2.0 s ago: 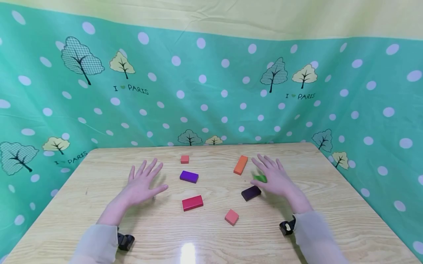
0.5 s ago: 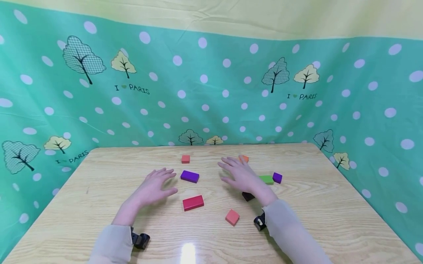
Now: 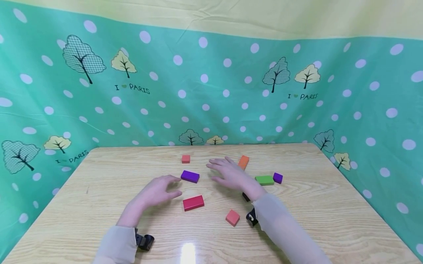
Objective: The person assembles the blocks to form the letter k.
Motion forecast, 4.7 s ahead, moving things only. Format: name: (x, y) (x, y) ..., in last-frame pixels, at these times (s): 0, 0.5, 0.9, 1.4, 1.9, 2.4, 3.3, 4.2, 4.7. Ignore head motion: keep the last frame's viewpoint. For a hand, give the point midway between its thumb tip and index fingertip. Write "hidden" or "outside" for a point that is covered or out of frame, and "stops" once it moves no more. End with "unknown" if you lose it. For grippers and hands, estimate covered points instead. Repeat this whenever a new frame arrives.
left hand: (177, 186) (182, 190) (185, 196) (189, 204) (192, 207) (192, 208) (190, 207) stops
right hand: (206, 173) (197, 172) (192, 175) (189, 176) (189, 179) (190, 179) stops

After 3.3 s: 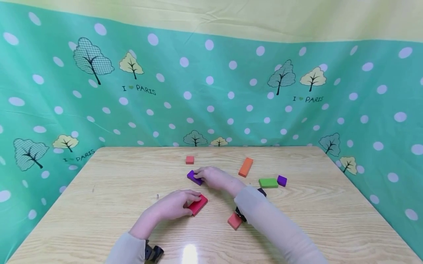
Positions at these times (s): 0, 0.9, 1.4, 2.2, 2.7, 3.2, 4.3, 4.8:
purple rectangular block: (195, 177) (197, 177) (198, 177) (198, 178) (199, 179) (200, 180) (201, 184) (201, 184)
right hand: (194, 179) (196, 179) (196, 179) (196, 179) (197, 181) (198, 183) (198, 188) (198, 188)

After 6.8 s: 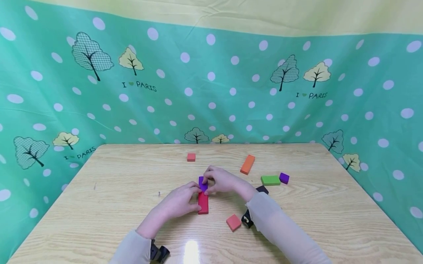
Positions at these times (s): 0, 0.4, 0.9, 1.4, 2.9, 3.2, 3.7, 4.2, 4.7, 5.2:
orange rectangular block: (247, 164) (247, 164) (247, 164) (247, 164) (247, 165) (247, 165) (246, 165) (244, 165) (238, 166) (233, 166)
right hand: (201, 191) (202, 193) (201, 192) (213, 183) (244, 168) (244, 167) (245, 165) (242, 166) (236, 167) (230, 167)

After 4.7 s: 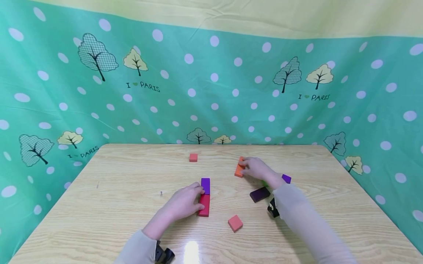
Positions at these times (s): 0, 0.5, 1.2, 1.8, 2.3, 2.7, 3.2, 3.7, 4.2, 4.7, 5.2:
orange rectangular block: (240, 167) (235, 167) (228, 168) (222, 169) (216, 170) (213, 169) (210, 169) (208, 170) stops
right hand: (238, 168) (232, 168) (225, 169) (219, 170) (212, 171) (209, 171) (206, 172) (204, 172) stops

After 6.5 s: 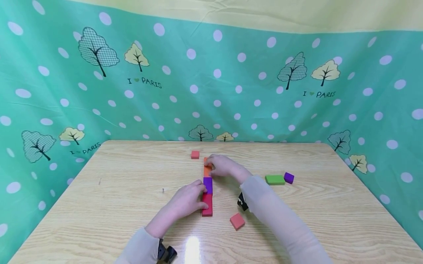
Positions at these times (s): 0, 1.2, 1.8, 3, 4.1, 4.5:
small salmon square block: (195, 155) (195, 155) (195, 155) (202, 154) (207, 154) (207, 155)
right hand: (204, 170) (197, 159) (192, 158) (198, 159) (203, 160) (203, 160)

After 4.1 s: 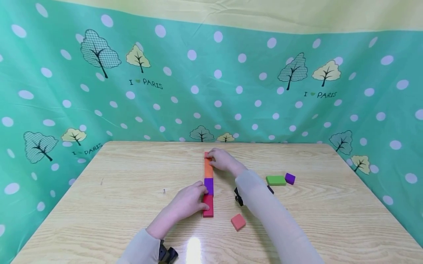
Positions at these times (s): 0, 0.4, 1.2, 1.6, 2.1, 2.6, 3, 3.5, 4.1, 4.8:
left hand: (205, 203) (205, 203) (207, 201) (208, 202) (207, 202) (208, 192) (207, 190) unknown
right hand: (204, 161) (204, 161) (205, 162) (205, 161) (205, 162) (205, 162) (205, 162) (209, 168) (218, 173) (233, 179)

